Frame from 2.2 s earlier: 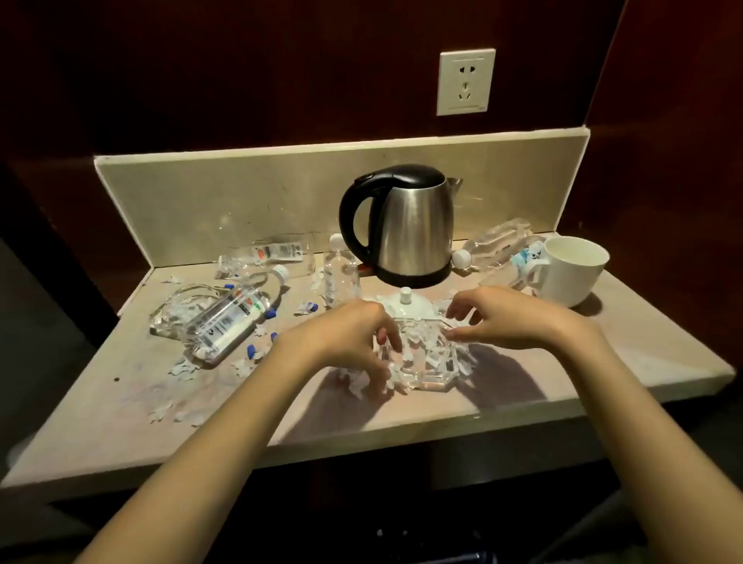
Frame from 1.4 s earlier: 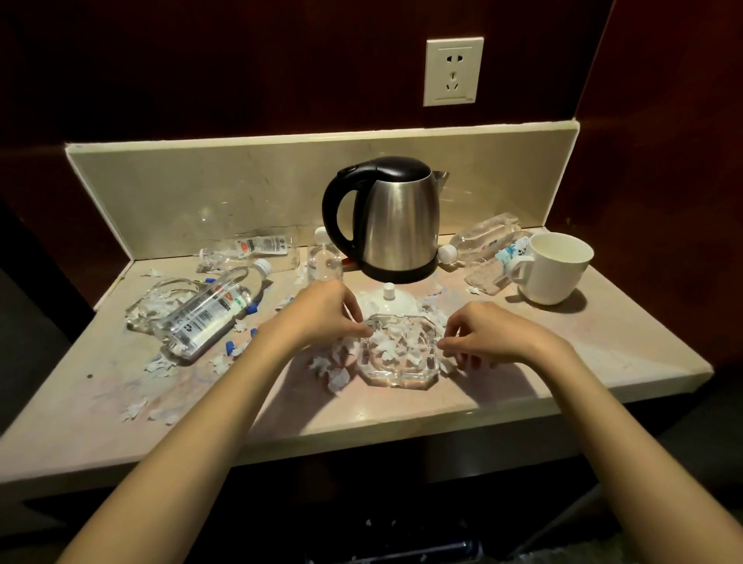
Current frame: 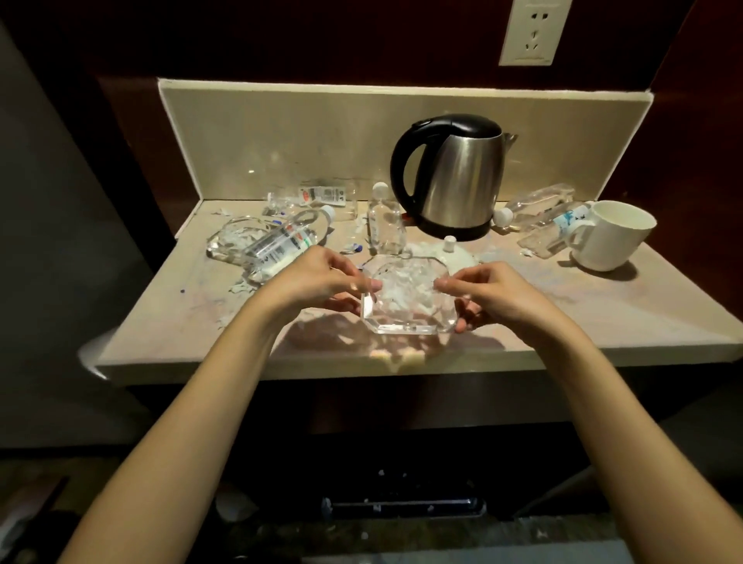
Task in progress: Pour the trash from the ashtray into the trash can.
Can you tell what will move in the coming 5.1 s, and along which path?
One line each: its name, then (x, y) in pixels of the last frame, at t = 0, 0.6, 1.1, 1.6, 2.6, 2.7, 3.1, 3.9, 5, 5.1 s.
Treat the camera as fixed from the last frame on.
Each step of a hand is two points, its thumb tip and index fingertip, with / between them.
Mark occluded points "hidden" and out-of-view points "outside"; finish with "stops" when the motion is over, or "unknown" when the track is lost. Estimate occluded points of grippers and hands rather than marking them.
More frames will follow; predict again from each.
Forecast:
square glass ashtray: (407, 295) (285, 527) outside outside outside outside outside outside (428, 279) (432, 277)
left hand: (384, 284)/(366, 287) (255, 507)/(239, 506) outside outside outside outside outside outside (398, 276)/(397, 283) (403, 270)/(401, 280)
right hand: (432, 283)/(433, 294) (316, 514)/(319, 530) outside outside outside outside outside (35, 481)/(60, 530) (448, 265)/(466, 297) (453, 263)/(467, 294)

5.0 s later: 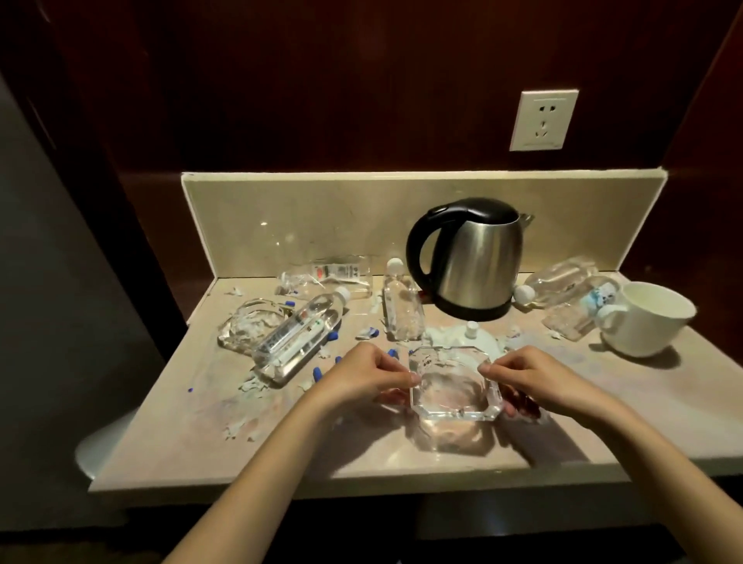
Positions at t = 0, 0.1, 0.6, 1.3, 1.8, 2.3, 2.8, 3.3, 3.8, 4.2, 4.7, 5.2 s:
square glass ashtray: (454, 384) (458, 379) (408, 374) (153, 436) (174, 425) stops
square glass ashtray: (252, 327) (252, 327) (252, 327) (252, 327) (252, 327) (252, 327) (258, 328) (220, 307) (293, 344) (347, 379) (304, 553) outside
left hand: (421, 381)/(419, 386) (426, 373)/(424, 381) (377, 368)/(373, 378) (130, 430)/(120, 454) (149, 418)/(149, 421) (235, 310)/(233, 315) (244, 314)/(236, 323) (204, 291)/(197, 304) (274, 326)/(267, 332) (314, 365)/(312, 362) (254, 539)/(253, 519) outside
right hand: (475, 365)/(497, 400) (479, 361)/(498, 395) (431, 356)/(454, 392) (191, 403)/(216, 438) (203, 402)/(229, 430) (225, 360)/(241, 377) (261, 350)/(272, 375) (265, 314)/(269, 344) (315, 338)/(321, 374) (372, 369)/(385, 413) (333, 541)/outside outside

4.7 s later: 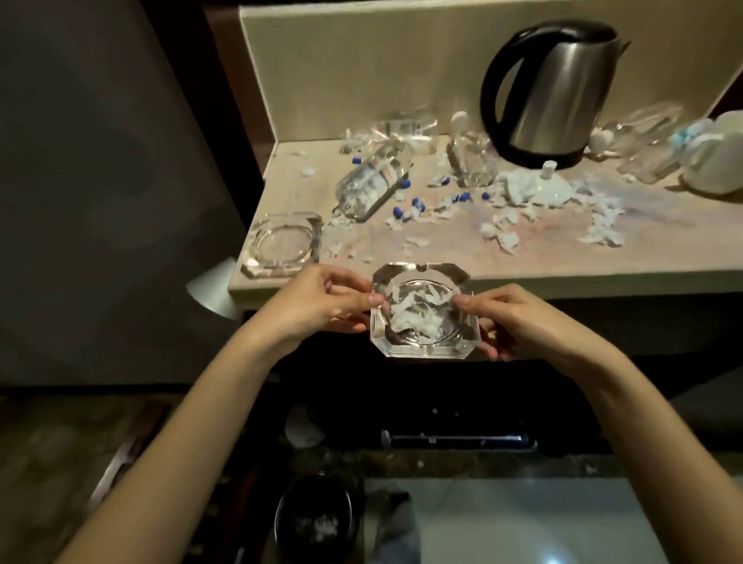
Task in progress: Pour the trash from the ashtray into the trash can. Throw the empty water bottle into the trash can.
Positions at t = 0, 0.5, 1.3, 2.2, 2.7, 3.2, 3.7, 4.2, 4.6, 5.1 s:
square glass ashtray: (424, 310) (315, 453) (305, 503) (307, 505) (266, 480) (216, 417) (298, 208) (309, 128) (305, 162) (300, 174)
left hand: (381, 303)/(375, 295) (291, 451)/(289, 443) (291, 508)/(291, 501) (293, 510)/(292, 501) (244, 476)/(248, 470) (206, 392)/(205, 406) (279, 209)/(277, 225) (280, 146)/(283, 156) (287, 173)/(284, 179) (285, 180)/(278, 189)
right hand: (450, 298)/(470, 341) (338, 439)/(350, 475) (324, 504)/(330, 516) (326, 501)/(327, 508) (288, 464)/(302, 487) (271, 402)/(285, 442) (342, 203)/(359, 239) (327, 128)/(347, 150) (327, 164)/(345, 168) (323, 168)/(339, 178)

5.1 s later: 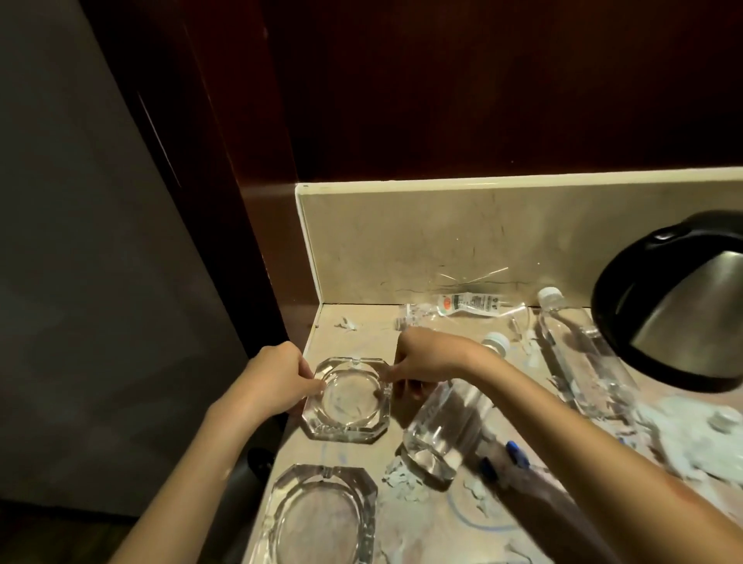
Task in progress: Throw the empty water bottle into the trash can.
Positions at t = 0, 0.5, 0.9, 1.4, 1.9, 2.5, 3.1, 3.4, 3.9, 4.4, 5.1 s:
full water bottle with white cap: (453, 419) (453, 419) (456, 404) (536, 336) (486, 323) (426, 322) (422, 316) stops
empty clear bottle with white cap: (584, 361) (584, 361) (584, 361) (584, 361) (584, 361) (584, 361) (579, 351) (588, 316) (588, 314) (533, 381) outside
left hand: (326, 382)/(317, 396) (487, 368)/(450, 338) (496, 402)/(455, 379) (572, 354)/(532, 304) (532, 349)/(481, 293) (464, 338)/(415, 292) (446, 299)/(407, 249) (594, 366)/(552, 323) (646, 388)/(588, 315) (567, 462)/(540, 384) outside
right hand: (377, 374)/(398, 384) (521, 345)/(539, 375) (572, 384)/(578, 408) (528, 392)/(503, 336) (503, 373)/(490, 335) (600, 324)/(630, 345) (567, 359)/(602, 369) (590, 351)/(604, 337) (621, 407)/(590, 323) (574, 478)/(542, 396) outside

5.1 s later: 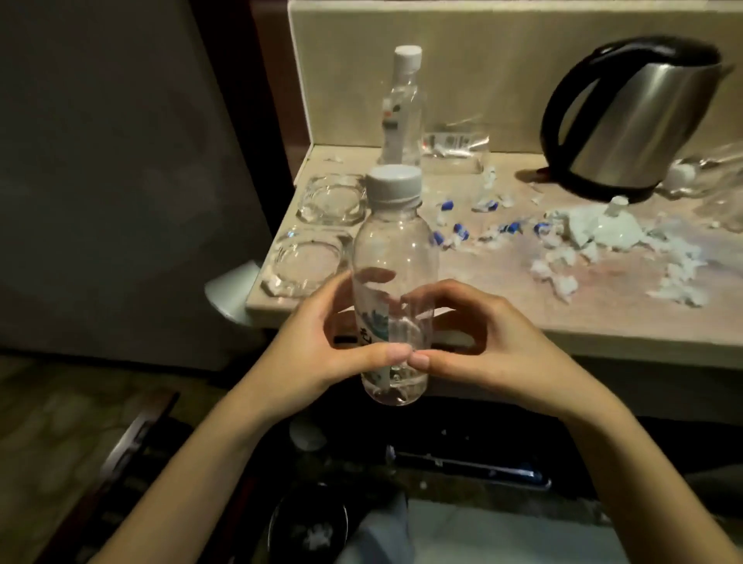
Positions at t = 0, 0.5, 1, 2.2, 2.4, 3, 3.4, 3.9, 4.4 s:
empty clear bottle with white cap: (394, 288) (221, 509) (241, 529) hidden hidden hidden hidden hidden hidden
empty clear bottle without cap: (450, 145) (450, 145) (450, 145) (450, 145) (450, 145) (450, 145) (442, 132) (446, 121) (541, 63)
left hand: (411, 351)/(398, 273) (286, 530)/(290, 440) (230, 559)/(244, 497) (342, 378)/(367, 338) (415, 311)/(437, 279) (480, 225)/(484, 202) (467, 195)/(470, 178) (458, 173)/(454, 152) (483, 111)/(478, 88)
right hand: (405, 358)/(400, 305) (244, 515)/(261, 427) (258, 534)/(266, 486) (388, 383)/(390, 352) (470, 311)/(465, 285) (502, 174)/(498, 167) (449, 149)/(449, 125) (469, 126)/(468, 124) (548, 73)/(530, 75)

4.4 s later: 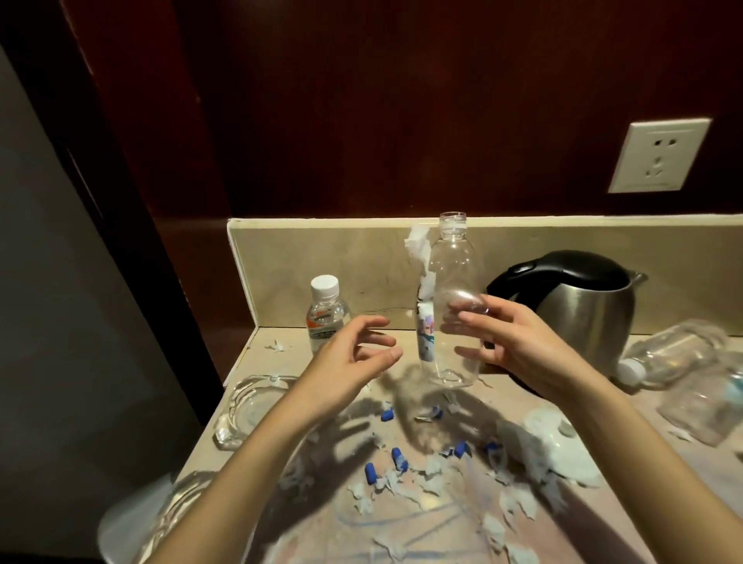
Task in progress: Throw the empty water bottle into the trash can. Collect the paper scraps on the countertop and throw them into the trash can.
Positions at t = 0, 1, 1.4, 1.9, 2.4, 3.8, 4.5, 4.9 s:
empty clear bottle without cap: (450, 302) (459, 376) (428, 441) outside outside outside hidden hidden
white paper scrap: (418, 243) (403, 346) (343, 454) outside outside hidden hidden hidden
left hand: (399, 348)/(394, 319) (400, 351)/(403, 346) (386, 433)/(405, 430) outside outside outside outside outside
right hand: (458, 316)/(444, 307) (472, 395)/(457, 376) (441, 466)/(429, 430) outside outside outside outside outside

